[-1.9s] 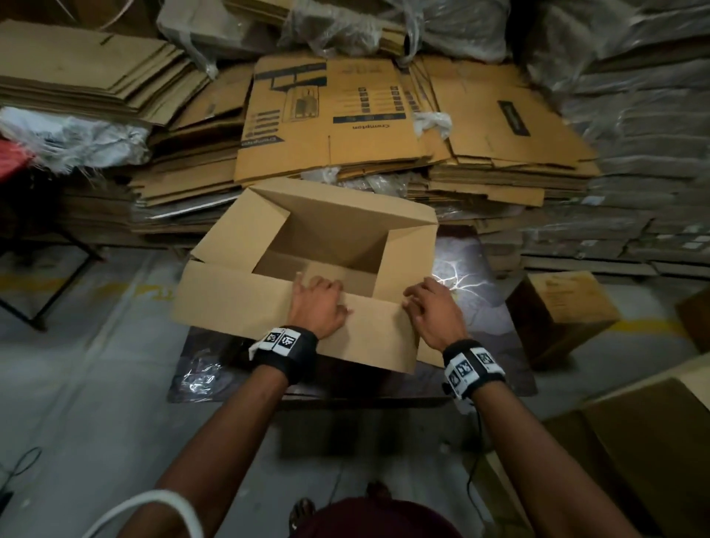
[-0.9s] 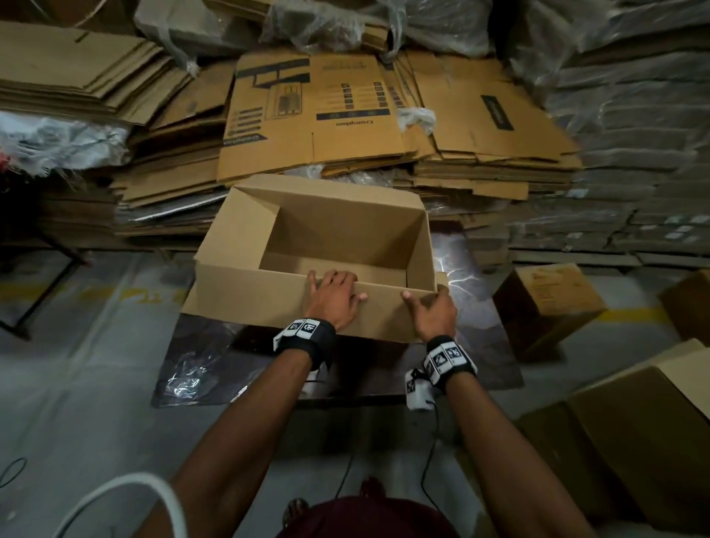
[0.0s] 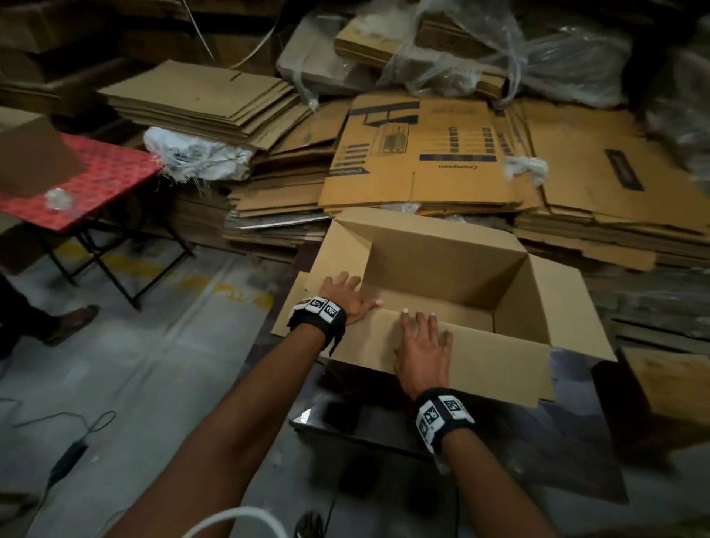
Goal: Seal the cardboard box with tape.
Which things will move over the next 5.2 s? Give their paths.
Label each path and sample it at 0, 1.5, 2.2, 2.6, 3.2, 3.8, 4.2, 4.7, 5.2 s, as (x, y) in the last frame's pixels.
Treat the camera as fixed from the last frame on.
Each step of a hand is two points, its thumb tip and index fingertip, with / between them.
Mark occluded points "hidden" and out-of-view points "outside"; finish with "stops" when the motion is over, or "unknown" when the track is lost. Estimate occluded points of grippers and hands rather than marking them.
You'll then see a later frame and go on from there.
plain brown cardboard box: (438, 302) (399, 281) (425, 286) (426, 294) (426, 309) (382, 301) (364, 321) (365, 326) (369, 322)
left hand: (379, 301)/(353, 302) (357, 352)/(364, 327) (348, 325)/(312, 303) (351, 292)/(310, 273) (373, 275)/(352, 246) (379, 381)/(403, 315) (336, 417)/(350, 355) (342, 426)/(341, 400) (339, 391)/(332, 392)
right hand: (400, 354)/(407, 314) (439, 314)/(458, 286) (484, 354)/(540, 358) (511, 313)/(565, 312) (504, 302)/(537, 288) (454, 314)/(477, 302) (411, 359)/(430, 343) (392, 431)/(409, 406) (403, 432)/(410, 396)

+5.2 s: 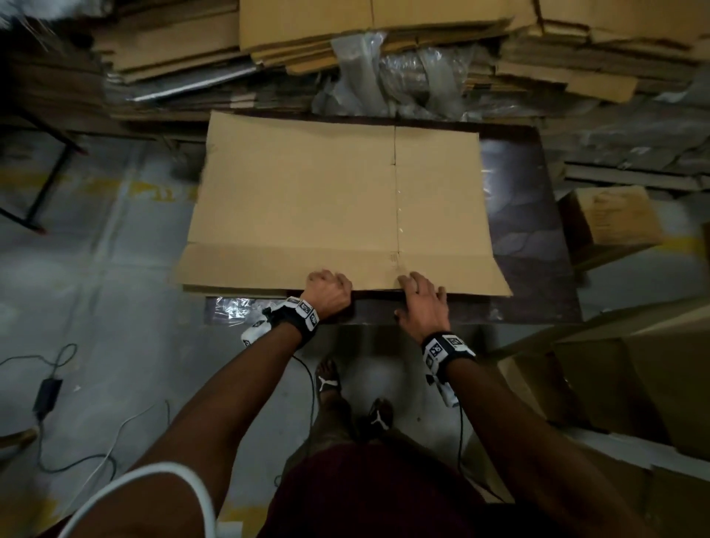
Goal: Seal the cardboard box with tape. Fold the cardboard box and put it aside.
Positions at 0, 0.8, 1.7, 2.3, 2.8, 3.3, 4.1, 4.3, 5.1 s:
plain brown cardboard box: (346, 209) (435, 169) (523, 60) outside outside outside outside outside outside
left hand: (327, 288)/(318, 289) (321, 253)/(329, 117) outside outside outside outside outside outside (473, 117)/(477, 101)
right hand: (398, 313)/(401, 278) (486, 151)/(483, 126) outside outside outside outside outside (486, 6)/outside (531, 125)/(536, 112)

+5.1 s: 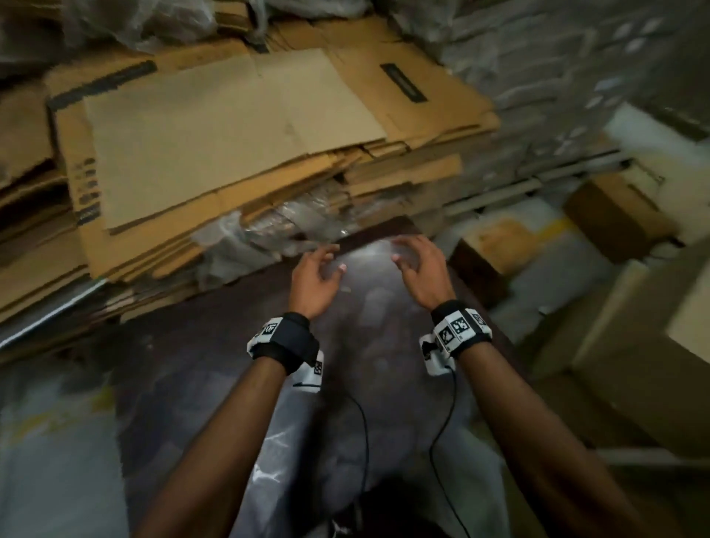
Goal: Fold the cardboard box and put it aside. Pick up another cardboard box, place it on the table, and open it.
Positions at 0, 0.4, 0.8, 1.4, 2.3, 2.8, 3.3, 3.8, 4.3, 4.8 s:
plain brown cardboard box with taped bottom: (671, 338) (671, 338) (671, 338) (695, 317) (441, 313) (368, 312) (341, 307) (337, 317) (316, 329) (322, 318)
left hand: (343, 269)/(340, 252) (549, 349)/(557, 330) outside (681, 365)/(706, 327) (419, 453)/(435, 418) (351, 428)/(330, 390) (403, 462)/(326, 389) (356, 448)/(291, 424) (296, 464)/(265, 438) (321, 446)/(254, 412)
right hand: (394, 258)/(393, 245) (613, 375)/(619, 360) outside outside (512, 468)/(532, 421) (444, 392)/(439, 358) (422, 369)/(413, 338) (405, 404)/(394, 361) (390, 431)/(375, 383) (368, 422)/(359, 378)

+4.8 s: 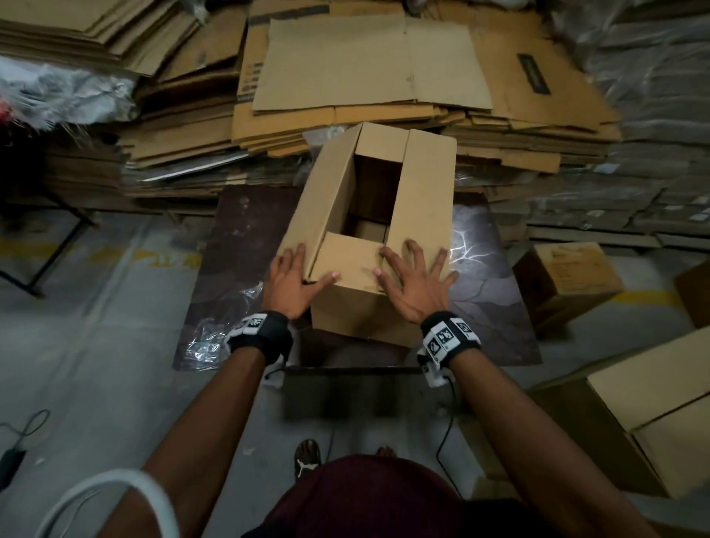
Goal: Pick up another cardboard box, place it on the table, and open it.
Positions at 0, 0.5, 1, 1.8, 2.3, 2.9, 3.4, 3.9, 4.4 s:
plain brown cardboard box with taped bottom: (375, 227) (391, 219) (389, 221) (422, 226) (422, 220) (360, 218) (357, 216) (374, 214) (387, 217)
left hand: (336, 273)/(301, 243) (361, 275)/(358, 249) (383, 294)/(366, 262) (326, 271)/(326, 248) (365, 236)/(357, 219) (311, 252)/(285, 245) (327, 262)/(333, 241) (393, 263)/(391, 241) (394, 261)/(391, 240)
right hand: (375, 271)/(382, 250) (495, 272)/(488, 251) (440, 307)/(431, 268) (404, 273)/(409, 255) (399, 269)/(403, 257) (347, 260)/(354, 255) (391, 244)/(394, 248) (470, 236)/(503, 204) (464, 249)/(504, 240)

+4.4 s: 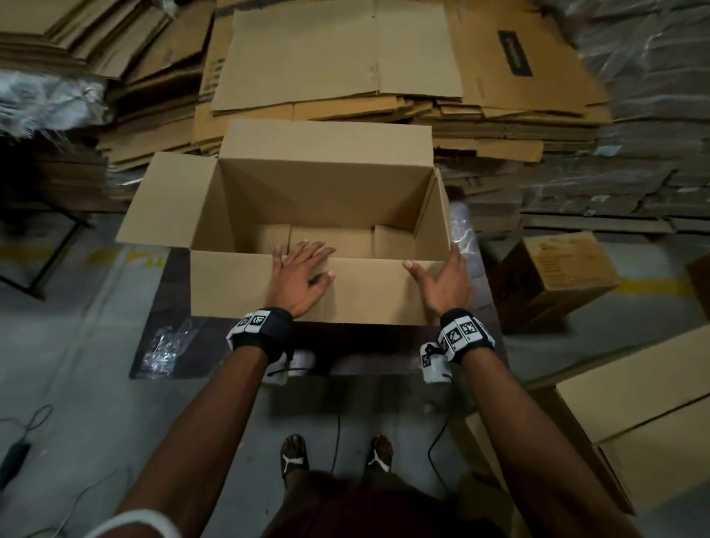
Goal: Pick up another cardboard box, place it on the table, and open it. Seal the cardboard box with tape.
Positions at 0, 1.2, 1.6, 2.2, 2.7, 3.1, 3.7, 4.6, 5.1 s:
plain brown cardboard box with taped bottom: (319, 227) (316, 214) (323, 215) (321, 237) (321, 247) (319, 244) (299, 201) (328, 215) (331, 224)
left hand: (333, 272)/(333, 249) (259, 295)/(249, 263) (249, 276)/(211, 259) (234, 247)/(216, 215) (211, 277)/(180, 283) (233, 286)/(197, 269) (201, 150)/(176, 127) (246, 225)/(233, 211) (259, 236)/(250, 248)
right hand: (406, 258)/(456, 246) (370, 282)/(391, 274) (383, 283)/(435, 279) (395, 253)/(424, 214) (420, 275)/(459, 291) (395, 281)/(446, 271) (386, 165)/(417, 132) (312, 227)/(337, 208) (310, 234)/(321, 222)

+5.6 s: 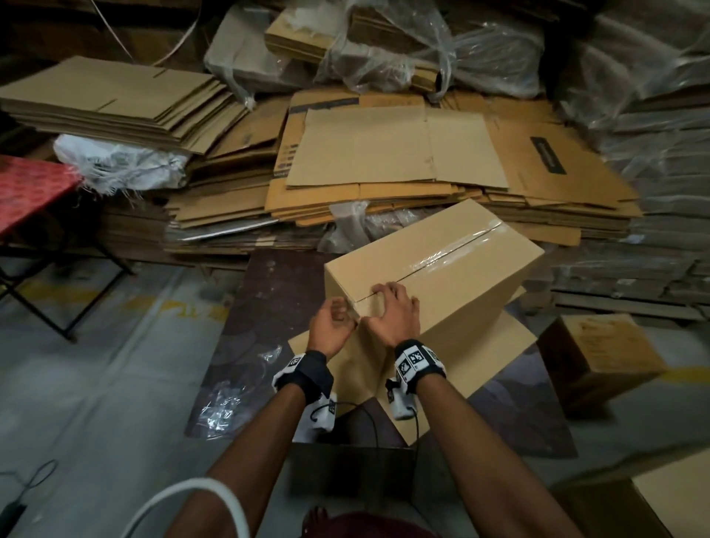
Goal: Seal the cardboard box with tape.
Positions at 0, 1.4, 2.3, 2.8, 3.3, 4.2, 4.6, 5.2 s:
plain brown cardboard box with taped bottom: (427, 294) (427, 292) (427, 293) (427, 295) (423, 307) (413, 326) (411, 327) (400, 325)
strip of clear packing tape: (430, 261) (410, 257) (418, 284) (429, 286) (435, 277) (455, 303) (461, 300) (468, 300)
left hand: (357, 320)/(346, 306) (344, 307)/(346, 313) (344, 298)/(343, 284) (366, 325)/(345, 282) (365, 345)/(338, 284) (321, 342)/(327, 280) (367, 343)/(368, 278) (357, 345)/(360, 286)
right hand: (363, 317)/(372, 291) (371, 300)/(372, 291) (359, 301)/(364, 306) (380, 297)/(375, 289) (389, 267)/(394, 266) (397, 256)/(400, 255) (398, 290)/(412, 272) (395, 295)/(393, 278)

